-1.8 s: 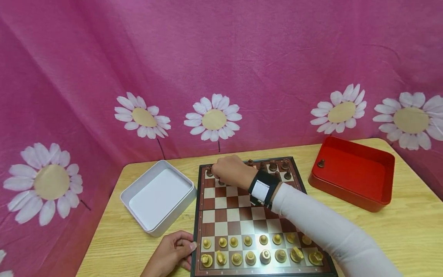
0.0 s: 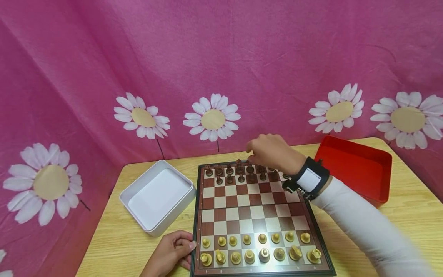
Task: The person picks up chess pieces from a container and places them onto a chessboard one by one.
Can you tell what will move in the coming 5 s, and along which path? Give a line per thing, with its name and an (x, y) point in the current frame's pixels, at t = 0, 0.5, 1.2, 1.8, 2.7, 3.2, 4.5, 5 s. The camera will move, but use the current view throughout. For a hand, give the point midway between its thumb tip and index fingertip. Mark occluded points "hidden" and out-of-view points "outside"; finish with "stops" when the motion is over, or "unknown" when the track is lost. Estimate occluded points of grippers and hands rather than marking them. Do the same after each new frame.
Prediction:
dark brown chess pawn: (319, 163) (319, 163) (319, 163) (319, 162) (319, 163) (320, 163) (299, 155) (271, 164)
right hand: (250, 157) (282, 149) (319, 154) (320, 160) (317, 160) (319, 159) (297, 153) (271, 161)

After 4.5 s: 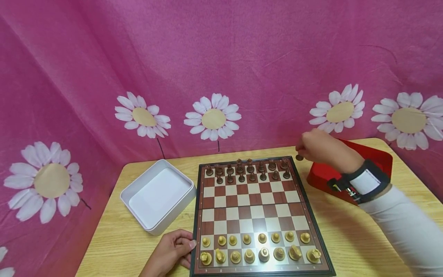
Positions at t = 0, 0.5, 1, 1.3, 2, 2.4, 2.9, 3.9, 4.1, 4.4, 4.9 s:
dark brown chess pawn: (300, 155) (271, 163) hidden hidden hidden hidden hidden hidden hidden hidden (210, 180)
right hand: (298, 153) (271, 161) (240, 168) (226, 169) (212, 174) (210, 176) (208, 174) (208, 174) (208, 174) (209, 174) (228, 176)

